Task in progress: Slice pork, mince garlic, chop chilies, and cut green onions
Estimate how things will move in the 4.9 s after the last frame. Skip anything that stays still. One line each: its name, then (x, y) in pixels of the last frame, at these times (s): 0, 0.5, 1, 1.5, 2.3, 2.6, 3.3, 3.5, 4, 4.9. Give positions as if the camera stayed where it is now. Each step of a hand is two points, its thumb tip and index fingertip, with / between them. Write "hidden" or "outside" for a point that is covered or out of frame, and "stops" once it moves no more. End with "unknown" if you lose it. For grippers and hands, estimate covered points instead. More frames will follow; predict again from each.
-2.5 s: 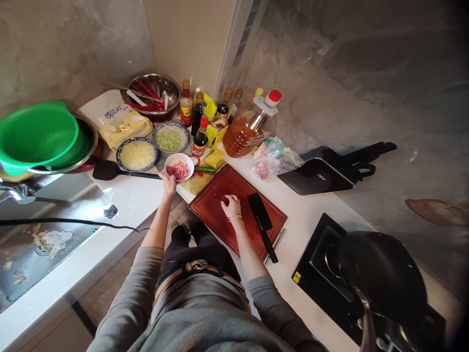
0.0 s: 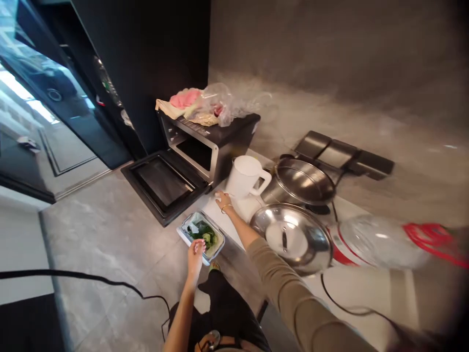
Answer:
partial garlic bulb: (217, 197) (208, 207) (202, 216) (202, 216) (215, 200) (218, 195) stops
garlic clove: hidden hidden hidden hidden (218, 219) (214, 216) (208, 214) (211, 215) (207, 218) (210, 219)
left hand: (202, 241)/(201, 241) (206, 215)/(203, 209) (202, 221)/(204, 218) (201, 218)/(202, 219) (217, 208)/(220, 206) unknown
right hand: (215, 202)/(216, 195) (207, 204)/(208, 206) unknown

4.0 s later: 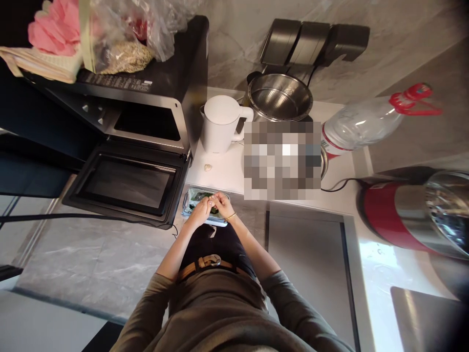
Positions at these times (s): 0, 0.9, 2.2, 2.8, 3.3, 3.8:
garlic clove: (211, 198) (215, 198) hidden (213, 181) (212, 184) (214, 187)
left hand: (210, 201)/(212, 204) (212, 201)/(212, 203) (206, 191)/(207, 199) (211, 179)/(212, 176) (211, 185)/(213, 184) (212, 187)/(213, 194)
right hand: (211, 197)/(213, 201) (212, 193)/(216, 198) (214, 189)/(214, 200) (215, 180)/(219, 182) (212, 182)/(214, 188) unknown

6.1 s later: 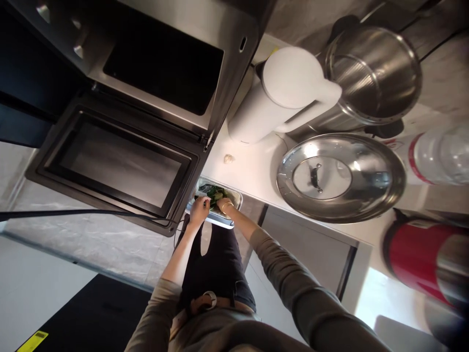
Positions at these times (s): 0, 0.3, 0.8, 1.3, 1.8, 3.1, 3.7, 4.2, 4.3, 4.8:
garlic clove: hidden hidden (227, 204) (226, 217) (223, 206) (221, 209) (223, 213) (225, 207) (224, 208) (227, 211)
left hand: (208, 202)/(211, 201) (208, 202)/(211, 199) (223, 202)/(226, 211) (227, 213)/(218, 227) (221, 201)/(221, 212) (217, 210)/(214, 218) (217, 214)/(217, 220) (221, 211)/(224, 207) (220, 210)/(223, 209) (224, 211)/(219, 216)
right hand: (212, 205)/(214, 199) (218, 208)/(221, 209) (227, 205)/(224, 210) (229, 217)/(226, 226) (223, 208)/(217, 205) (225, 208)/(225, 208) (224, 203)/(225, 213) (225, 201)/(228, 211) stops

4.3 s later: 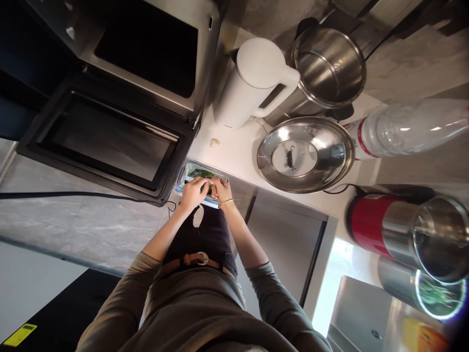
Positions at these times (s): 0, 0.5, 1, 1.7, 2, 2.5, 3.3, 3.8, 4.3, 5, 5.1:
right hand: (212, 175)/(215, 184) (212, 175)/(216, 185) (217, 174)/(214, 182) (211, 179)/(216, 181) (208, 186)/(213, 184) (213, 181)/(210, 178) (217, 182)/(214, 179) (218, 179)/(212, 181) (222, 176)/(217, 179) (214, 181)/(212, 177) (214, 182)/(213, 176)

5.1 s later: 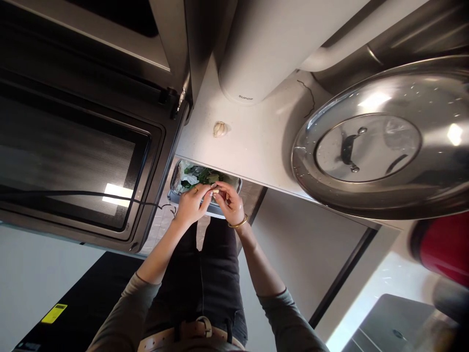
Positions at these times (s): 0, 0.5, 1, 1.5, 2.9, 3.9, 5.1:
left hand: (209, 193)/(214, 189) (210, 193)/(215, 190) (210, 193)/(212, 191) (210, 185)/(210, 196) (209, 183)/(208, 194) (214, 200)/(213, 204) (200, 187)/(202, 188)
right hand: (216, 195)/(215, 186) (217, 195)/(214, 191) (216, 191)/(211, 190) (227, 188)/(217, 187) (227, 191)/(228, 192) (220, 192)/(218, 191) (221, 188)/(218, 190)

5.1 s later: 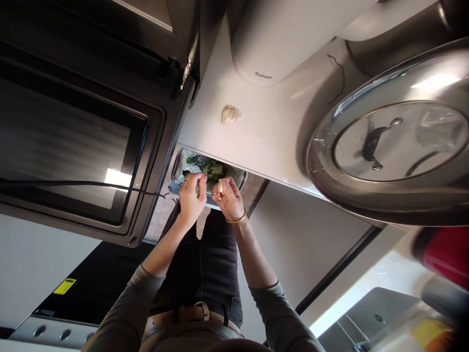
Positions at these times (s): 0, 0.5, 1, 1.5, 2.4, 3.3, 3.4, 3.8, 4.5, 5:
garlic clove: (221, 187) (218, 186) (216, 190) (242, 166) (244, 143) stops
left hand: (203, 179)/(205, 180) (214, 190)/(218, 186) (207, 187)/(209, 186) (206, 181)/(212, 170) (216, 186)/(215, 189) (211, 180)/(209, 196) (214, 183)/(213, 194) (215, 184)/(211, 200) (211, 182)/(214, 194) (215, 190)/(215, 198)
right hand: (226, 181)/(223, 183) (223, 179)/(222, 183) (221, 186)/(218, 185) (246, 171)/(247, 163) (220, 186)/(222, 198) (216, 183)/(214, 195) (218, 181)/(217, 194) (216, 187)/(216, 198) (220, 186)/(213, 193) (221, 189)/(219, 198)

